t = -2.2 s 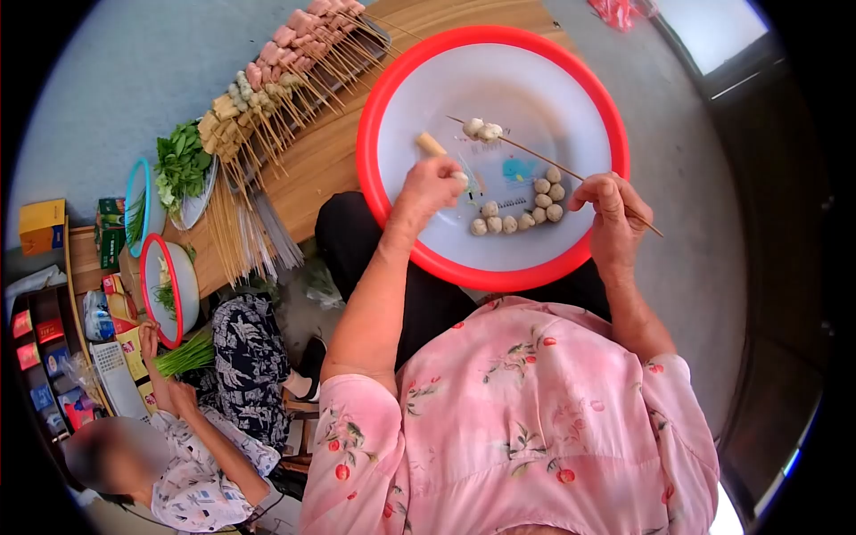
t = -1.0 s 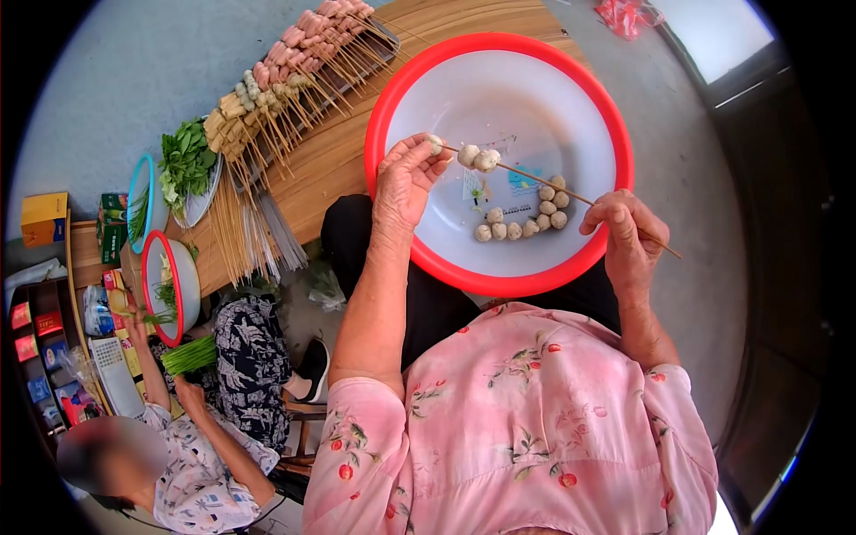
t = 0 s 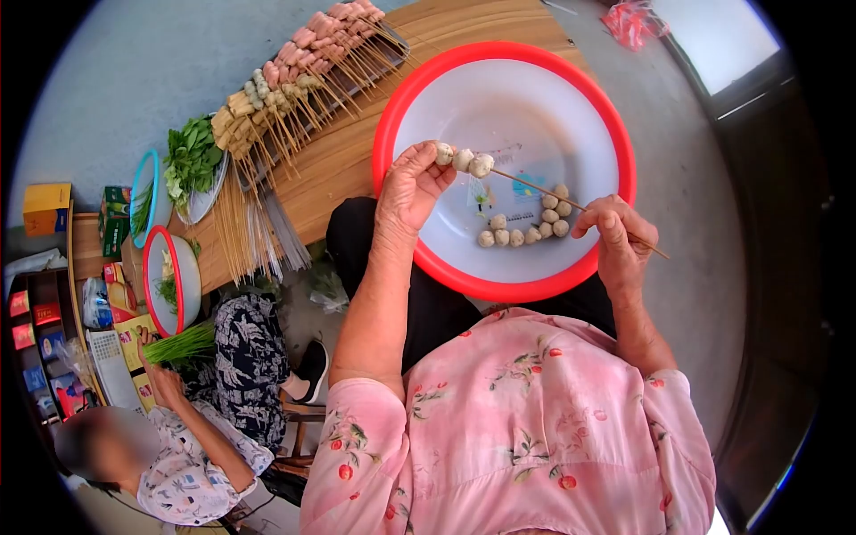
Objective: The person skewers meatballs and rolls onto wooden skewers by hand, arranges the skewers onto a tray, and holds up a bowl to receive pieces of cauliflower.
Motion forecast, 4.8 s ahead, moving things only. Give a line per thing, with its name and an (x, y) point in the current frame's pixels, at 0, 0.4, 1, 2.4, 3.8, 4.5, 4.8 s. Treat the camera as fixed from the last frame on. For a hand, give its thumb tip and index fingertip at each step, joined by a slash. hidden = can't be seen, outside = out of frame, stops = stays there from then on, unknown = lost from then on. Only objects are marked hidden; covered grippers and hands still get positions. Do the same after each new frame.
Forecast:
wooden skewer with meatballs: (551, 195) (546, 196) (538, 197) (566, 192) (555, 191) (531, 193) (531, 185)
pale meatball: (443, 154) (442, 157) (445, 157) (474, 157) (469, 158) (449, 156) (446, 149)
right hand: (607, 212)/(588, 223) (588, 216)/(576, 222) (570, 213)/(560, 222) (629, 209)/(606, 223) (614, 215)/(595, 225) (571, 222)/(563, 224) (600, 226)/(587, 210)

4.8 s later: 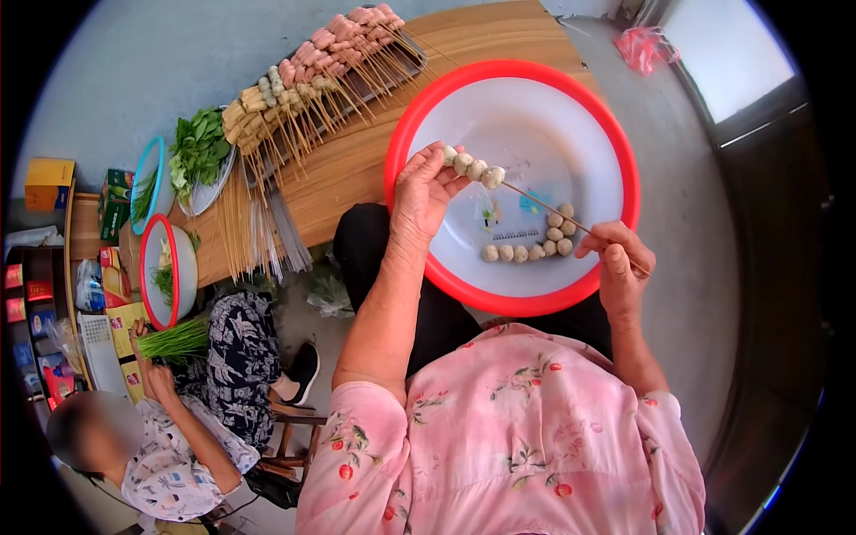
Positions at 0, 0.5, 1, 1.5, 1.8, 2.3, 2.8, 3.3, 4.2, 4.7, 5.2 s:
white basin with red rim: (512, 187) (512, 187) (512, 187) (512, 187) (512, 187) (512, 187) (512, 187) (512, 187) (501, 194) (471, 209) (464, 214)
wooden skewer with meatballs: (543, 205) (513, 200) (491, 194) (483, 156) (457, 148) (278, 130) (268, 120) (263, 119) hidden hidden hidden
pale meatball: (463, 163) (453, 160) (439, 155) (436, 106) (420, 102) (255, 83) (247, 86) (248, 93) hidden hidden hidden
pale meatball: (447, 155) (436, 150) (422, 146) (424, 91) (410, 89) (249, 73) (240, 79) (242, 86) hidden hidden hidden
left hand: (438, 150)/(444, 147) (426, 148)/(430, 138) (412, 145)/(422, 137) (429, 155)/(449, 155) (490, 188)/(500, 197) (300, 136)/(308, 140) (261, 119)/(268, 128) (274, 125)/(273, 133) (397, 166)/(387, 126) (379, 183)/(379, 143) (370, 193)/(367, 155)
right hand: (607, 248)/(595, 232) (579, 250)/(577, 240) (554, 249)/(553, 236) (534, 223)/(526, 221) (501, 220)/(495, 218) (512, 229)/(505, 228) (501, 236)/(495, 236) (504, 233)/(499, 233) (636, 197)/(630, 193) (607, 171)/(597, 178) (581, 146)/(568, 149)

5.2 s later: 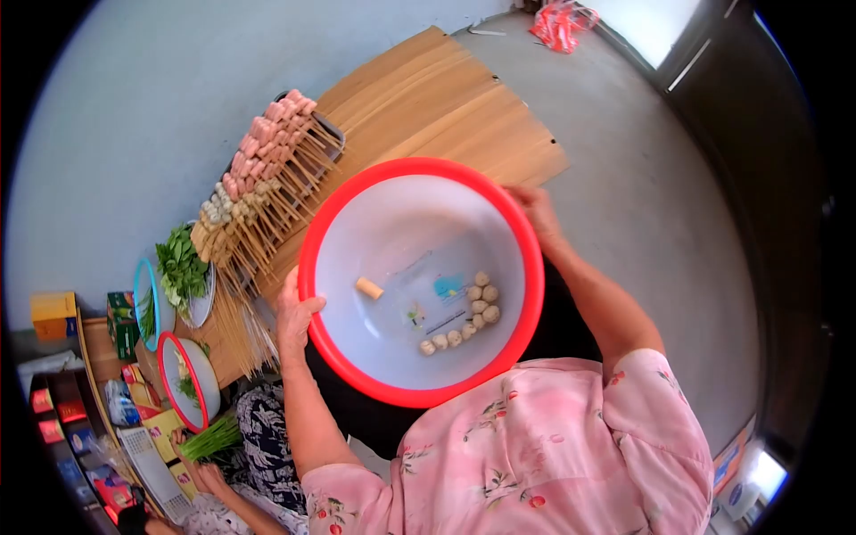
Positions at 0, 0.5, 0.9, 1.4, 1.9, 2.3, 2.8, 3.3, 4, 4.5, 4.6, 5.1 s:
white basin with red rim: (420, 281) (448, 222) (456, 165) (477, 162) (453, 170) (451, 163) (455, 162) (442, 174) stops
wooden skewer: hidden hidden hidden hidden hidden hidden (257, 342) (251, 344) (321, 280) (508, 95) (518, 94) (526, 94)
left hand: (321, 302)/(309, 265) (343, 234)/(327, 214) (295, 248)/(298, 239) (266, 276)/(271, 268) (249, 301)/(253, 294) (277, 365)/(278, 363) (273, 365)/(278, 367) (265, 376)/(268, 378) (284, 365)/(284, 366) (410, 210)/(408, 201) (436, 225)/(434, 214) (458, 211)/(465, 196)
right hand: (501, 193)/(492, 198) (548, 245)/(552, 220) (565, 181)/(564, 167) (578, 182)/(577, 173) (551, 184)/(553, 172) (578, 147)/(578, 132) (554, 149)/(556, 140) (549, 165)/(546, 156) (458, 221)/(447, 183) (492, 89)/(499, 96) (499, 92)/(501, 104) (497, 98)/(492, 102)

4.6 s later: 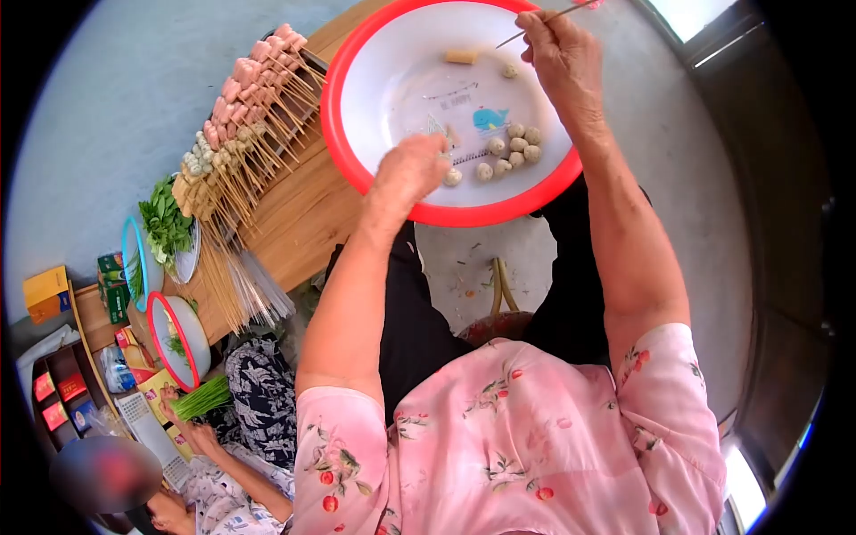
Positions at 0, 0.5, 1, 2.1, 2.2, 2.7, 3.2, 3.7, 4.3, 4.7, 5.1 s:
wooden skewer: (551, 17) (558, 21) (563, 19) (595, 32) (592, 30) (542, 45) (533, 50) (530, 46) (527, 48) (529, 46) (518, 45)
handful of pale meatballs: (486, 169) (486, 169) (500, 157) (478, 144) (460, 111) (400, 67) (374, 55) (369, 49) (371, 53) (381, 57) (404, 68)
left hand: (444, 160)/(441, 148) (468, 148)/(476, 132) (499, 181)/(502, 161) (491, 141)/(495, 141) (468, 101)/(474, 101) (387, 53)/(400, 45) (366, 47)/(366, 36) (365, 39)/(359, 27) (371, 36)/(361, 24) (385, 35)/(378, 24) (395, 33)/(409, 33)
right hand: (529, 12)/(530, 27) (525, 20)/(518, 25) (535, 14)/(526, 24) outside/(532, 9) outside/(526, 10) (503, 14)/(488, 25) (500, 18)/(486, 41) (508, 13)/(490, 43) (506, 14)/(491, 44) (500, 14)/(486, 41) (491, 11)/(477, 38)

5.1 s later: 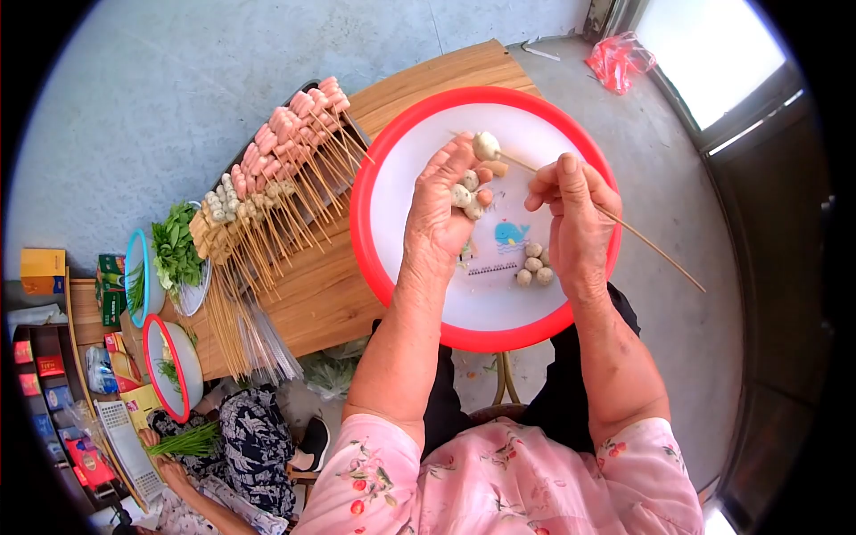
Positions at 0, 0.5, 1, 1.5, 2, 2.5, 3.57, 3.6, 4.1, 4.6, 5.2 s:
wooden skewer: (583, 198) (596, 202) (580, 224) (571, 229) (573, 227) (580, 222) (571, 212) (570, 212) (584, 203) (578, 218) (575, 219)
handful of pale meatballs: (467, 194) (448, 179) (446, 177) (442, 179) (442, 181) (444, 183) (461, 185) (462, 184) (457, 173) stops
left hand: (461, 147)/(469, 141) (433, 151)/(442, 145) (410, 143)/(439, 138) (405, 148)/(439, 144) (410, 151)/(441, 152) (416, 143)/(449, 155) (436, 140)/(473, 158) (433, 141)/(471, 158) (434, 155)/(444, 151) (419, 151)/(438, 147) (425, 152)/(439, 144)
right hand: (567, 157)/(544, 178) (573, 160)/(552, 181) (539, 182)/(529, 200) (531, 187)/(526, 205) (536, 186)/(528, 204) (546, 181)/(531, 194) (534, 167)/(514, 178) (536, 166)/(515, 178) (561, 160)/(541, 180) (547, 179)/(531, 195) (543, 180)/(529, 198)

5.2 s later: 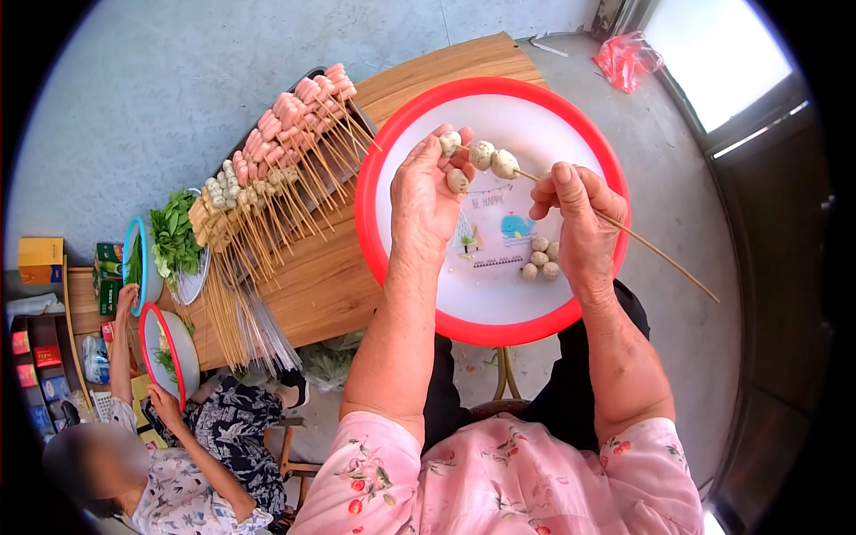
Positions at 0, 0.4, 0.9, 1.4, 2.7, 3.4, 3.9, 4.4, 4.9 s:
wooden skewer: (588, 209) (589, 205) (583, 209) (576, 200) (576, 206) (566, 204) (540, 217) (533, 220) (483, 221)
handful of pale meatballs: (467, 159) (474, 157) (475, 158) (478, 155) (469, 157) (465, 154) (442, 158) (438, 158) (396, 164)
left hand: (434, 138)/(449, 131) (449, 137)/(463, 130) (450, 139)/(467, 129) (442, 139)/(456, 135) (411, 130)/(429, 127) (426, 133)/(447, 129) (398, 131)/(430, 129) (401, 131)/(430, 133) (364, 141)/(387, 134)
right hand: (557, 168)/(542, 186) (554, 163)/(539, 182) (540, 166)/(525, 177) (540, 161)/(526, 170) (549, 169)/(529, 173) (535, 171)/(516, 177) (512, 186)/(490, 194) (494, 187)/(482, 197) (464, 211)/(455, 197)

